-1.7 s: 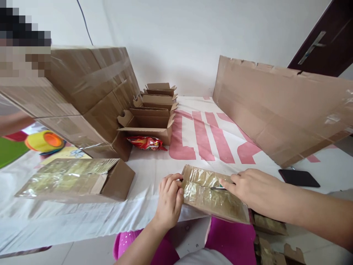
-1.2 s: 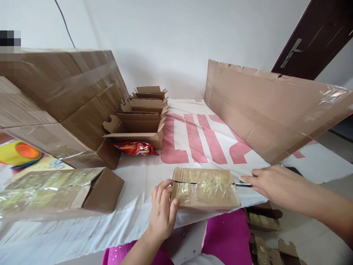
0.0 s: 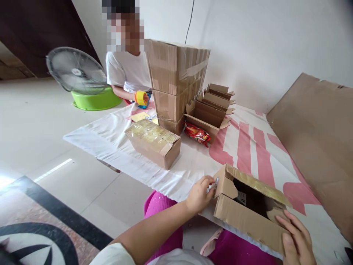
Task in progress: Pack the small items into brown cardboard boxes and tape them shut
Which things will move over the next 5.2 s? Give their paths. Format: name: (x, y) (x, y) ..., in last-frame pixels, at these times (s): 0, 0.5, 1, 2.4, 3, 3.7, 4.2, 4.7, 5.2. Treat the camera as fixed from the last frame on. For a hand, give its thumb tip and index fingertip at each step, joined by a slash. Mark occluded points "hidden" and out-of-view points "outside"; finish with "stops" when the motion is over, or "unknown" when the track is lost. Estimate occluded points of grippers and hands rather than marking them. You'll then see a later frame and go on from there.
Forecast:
small brown cardboard box: (251, 210) (250, 209) (251, 210) (259, 210) (256, 207) (265, 214) (263, 209) (258, 205) (253, 203)
left hand: (211, 189)/(215, 184) (213, 184)/(218, 184) (213, 186)/(218, 185) (227, 215)/(235, 220) (225, 215)/(233, 221) (235, 216)/(246, 212) (244, 216)/(238, 203) (230, 206)/(228, 184) (227, 207)/(235, 202)
right hand: (288, 238)/(279, 219) (282, 236)/(276, 219) (282, 236)/(276, 220) outside outside outside (244, 227)/(242, 207) (262, 192)/(265, 177) (242, 206)/(234, 188)

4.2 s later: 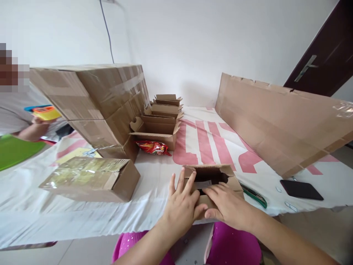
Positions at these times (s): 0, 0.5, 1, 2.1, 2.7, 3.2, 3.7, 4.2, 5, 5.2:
small brown cardboard box: (212, 190) (211, 188) (212, 187) (183, 186) (183, 186) (181, 179) (179, 179) (181, 195) (178, 198) (177, 199)
small green and white carton: (203, 185) (203, 185) (205, 188) (221, 159) (225, 150) (201, 203) (197, 206) hidden hidden hidden
left hand: (205, 204)/(199, 195) (193, 202)/(184, 184) (192, 205)/(196, 196) (208, 166)/(200, 142) (204, 156)/(203, 143) (197, 188)/(195, 187) (197, 192)/(200, 191) (170, 168)/(177, 164) (164, 171)/(171, 167) (164, 172)/(171, 168)
right hand: (202, 214)/(202, 197) (218, 174)/(216, 161) (211, 194)/(202, 182) (227, 165)/(225, 145) (228, 156)/(227, 146) (205, 207)/(204, 193) (209, 155)/(204, 152) (201, 176)/(196, 176) (177, 179)/(174, 178) (175, 179)/(174, 180)

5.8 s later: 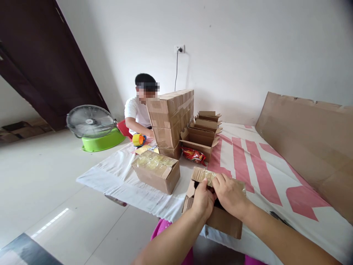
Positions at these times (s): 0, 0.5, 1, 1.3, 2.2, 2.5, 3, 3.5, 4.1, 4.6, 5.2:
small brown cardboard box: (215, 205) (217, 204) (217, 201) (216, 201) (216, 204) (216, 204) (215, 204) (213, 206) (213, 203) (215, 199) (223, 199)
left hand: (207, 178)/(210, 176) (210, 179)/(213, 176) (206, 179)/(207, 175) (205, 178)/(207, 175) (207, 179)/(209, 177) (210, 182)/(209, 179) (208, 177)/(211, 176) (208, 177)/(211, 177) (210, 177)/(214, 178) (211, 178)/(214, 177) (218, 181)/(221, 179)
right hand: (219, 183)/(216, 188) (227, 177)/(226, 180) (257, 170)/(252, 166) (240, 174)/(236, 177) (219, 178)/(218, 177) (218, 176)/(217, 178) (218, 177)/(218, 178) (218, 179)/(216, 180) (220, 182)/(219, 187) (223, 189)/(219, 193) (236, 197)/(229, 203)

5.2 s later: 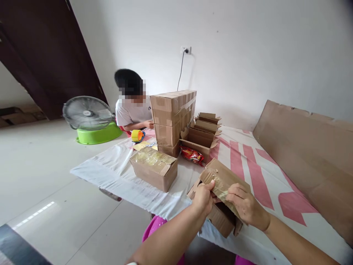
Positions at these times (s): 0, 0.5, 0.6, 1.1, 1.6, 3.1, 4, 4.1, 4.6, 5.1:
small brown cardboard box: (220, 199) (225, 198) (223, 200) (215, 197) (221, 200) (206, 175) (205, 180) stops
clear yellowish tape scraps: (221, 188) (219, 183) (218, 185) (232, 198) (244, 203) (270, 209) hidden hidden hidden hidden
left hand: (215, 181)/(218, 180) (217, 180)/(218, 178) (217, 179)/(217, 178) (207, 173)/(209, 171) (213, 177)/(215, 175) (189, 187)/(201, 180) (199, 170)/(203, 168) (199, 172)/(204, 169) (200, 174)/(207, 174) (199, 170)/(201, 172)
right hand: (232, 198)/(225, 202) (223, 193)/(216, 183) (224, 192)/(218, 196) (246, 204)/(243, 207) (262, 208)/(258, 210) (269, 208)/(269, 198) (215, 177)/(213, 177) (210, 174)/(210, 176) (209, 171)/(207, 175) (224, 179)/(223, 182)

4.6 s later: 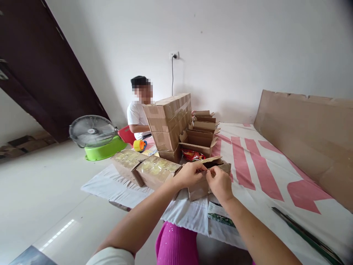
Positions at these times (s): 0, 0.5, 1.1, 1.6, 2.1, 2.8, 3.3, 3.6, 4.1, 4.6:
clear yellowish tape scraps: hidden hidden hidden hidden (223, 185) (264, 202) (270, 214) (244, 215) hidden hidden
left hand: (201, 174)/(208, 173) (199, 171)/(202, 172) (207, 172)/(211, 174) (208, 171)/(210, 174) (206, 171)/(208, 174) (200, 152)/(203, 156) (185, 177)/(185, 175) (189, 182)/(185, 176) (190, 180)/(190, 177) (190, 179)/(192, 182)
right hand: (209, 171)/(208, 174) (226, 176)/(226, 179) (221, 174)/(218, 170) (217, 174)/(213, 175) (225, 187)/(224, 192) (267, 196)/(268, 191) (266, 208)/(273, 219) (243, 209)/(241, 204) (202, 187)/(200, 187) (195, 180)/(196, 184)

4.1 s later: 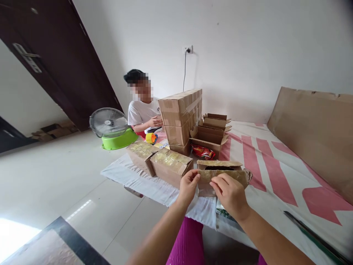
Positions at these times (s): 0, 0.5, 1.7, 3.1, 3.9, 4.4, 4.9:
clear yellowish tape scraps: hidden hidden hidden hidden (191, 230) (236, 251) outside
left hand: (201, 174)/(200, 171) (201, 173)/(202, 176) (203, 177)/(206, 178) (207, 177)/(209, 179) (208, 170)/(210, 172) (209, 173)/(214, 167) outside
right hand: (214, 182)/(211, 182) (206, 175)/(207, 179) (216, 176)/(213, 175) (212, 187)/(216, 183) (198, 228)/(197, 229) (239, 242)/(241, 254) outside/(263, 264)

